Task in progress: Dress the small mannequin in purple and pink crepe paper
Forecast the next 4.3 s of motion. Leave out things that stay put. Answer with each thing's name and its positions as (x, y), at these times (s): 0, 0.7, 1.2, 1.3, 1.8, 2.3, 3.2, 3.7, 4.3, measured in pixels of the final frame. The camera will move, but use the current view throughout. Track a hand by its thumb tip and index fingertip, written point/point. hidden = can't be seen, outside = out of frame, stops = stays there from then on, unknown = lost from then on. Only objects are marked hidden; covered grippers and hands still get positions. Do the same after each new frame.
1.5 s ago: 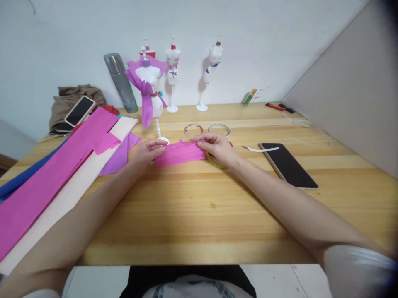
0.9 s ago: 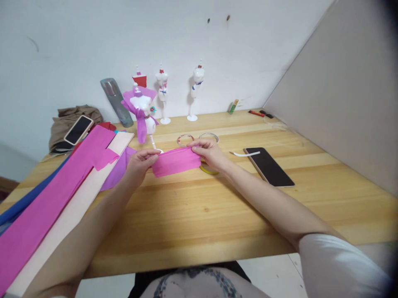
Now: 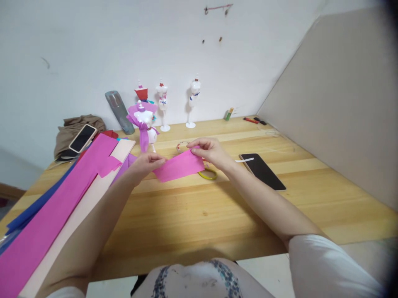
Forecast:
small pink crepe paper strip: (179, 166) (182, 158) (182, 158) (182, 158) (179, 161) (180, 158) (183, 147) stops
left hand: (172, 161)/(168, 165) (173, 160)/(171, 159) (167, 157)/(167, 160) (167, 158)/(166, 161) (163, 158)/(165, 160) (164, 158)/(161, 160) (168, 155)/(165, 157) (166, 155)/(163, 156) (164, 154)/(160, 153)
right hand: (190, 151)/(187, 148) (191, 146)/(188, 143) (192, 147)/(189, 142) (192, 147)/(190, 142) (194, 152)/(198, 152) (197, 151)/(200, 149) (205, 146)/(210, 142) (203, 146)/(210, 144) (202, 145)/(207, 143)

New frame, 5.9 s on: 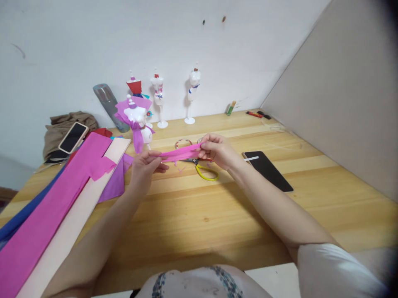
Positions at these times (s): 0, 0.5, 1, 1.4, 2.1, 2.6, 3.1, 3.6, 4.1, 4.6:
right hand: (197, 146)/(202, 145) (196, 149)/(200, 146) (194, 150)/(196, 146) (195, 149)/(197, 146) (194, 150)/(194, 147) (191, 150)/(196, 149) (192, 149)/(200, 150) (193, 148)/(200, 149) (192, 147)/(200, 146) (192, 150)/(191, 144)

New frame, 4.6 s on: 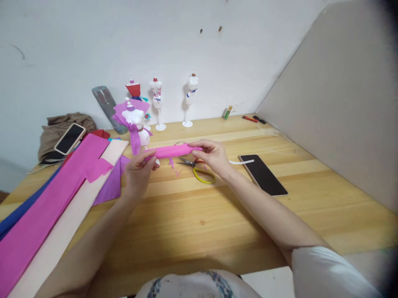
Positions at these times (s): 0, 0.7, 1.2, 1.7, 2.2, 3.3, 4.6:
right hand: (189, 153)/(188, 147) (192, 149)/(191, 150) (193, 149)/(192, 150) (190, 150)/(193, 150) (191, 149)/(196, 150) (192, 150)/(188, 148) (191, 150)/(194, 149)

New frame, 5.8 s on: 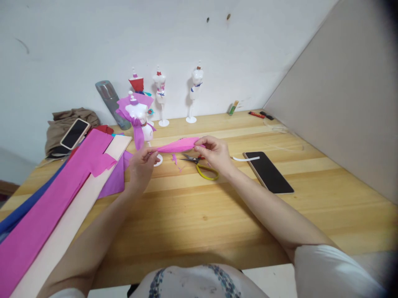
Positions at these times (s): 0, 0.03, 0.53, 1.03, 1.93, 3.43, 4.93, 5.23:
left hand: (157, 152)/(158, 151) (157, 152)/(158, 151) (165, 156)/(159, 145) unknown

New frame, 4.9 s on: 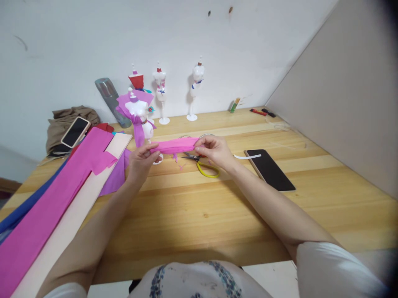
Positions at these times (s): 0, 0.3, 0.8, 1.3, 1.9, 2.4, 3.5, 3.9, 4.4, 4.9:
right hand: (192, 149)/(195, 149) (192, 149)/(196, 150) (191, 149)/(196, 150) (191, 151)/(195, 153) (192, 150)/(195, 152) (191, 149)/(196, 149) (193, 146)/(198, 144) (193, 146)/(193, 139) (195, 143)/(193, 143) (194, 144)/(198, 144)

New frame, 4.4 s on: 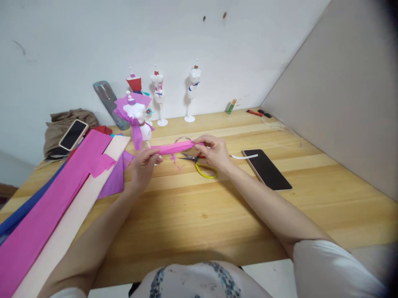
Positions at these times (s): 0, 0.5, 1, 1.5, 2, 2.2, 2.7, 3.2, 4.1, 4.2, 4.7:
small pink crepe paper strip: (175, 147) (175, 148) (176, 148) (176, 149) (177, 150) (177, 150) (179, 151) (177, 154) (180, 160) (180, 160) (180, 155)
left hand: (157, 154)/(160, 153) (157, 153)/(157, 151) (157, 154)/(158, 152) (156, 154)/(161, 153) (156, 156)/(161, 155) (156, 156)/(161, 156) (159, 158)/(162, 160) (162, 161)/(167, 157) (174, 165)/(172, 169) (173, 165)/(172, 170) (167, 162)/(166, 168)
right hand: (193, 145)/(191, 145) (192, 146)/(195, 145) (192, 146)/(196, 143) (193, 145)/(190, 143) (194, 144)/(194, 148) (195, 144)/(195, 148) (197, 144)/(197, 148) (194, 148)/(196, 152) (187, 157)/(190, 162) (187, 156)/(191, 161) (193, 150)/(195, 153)

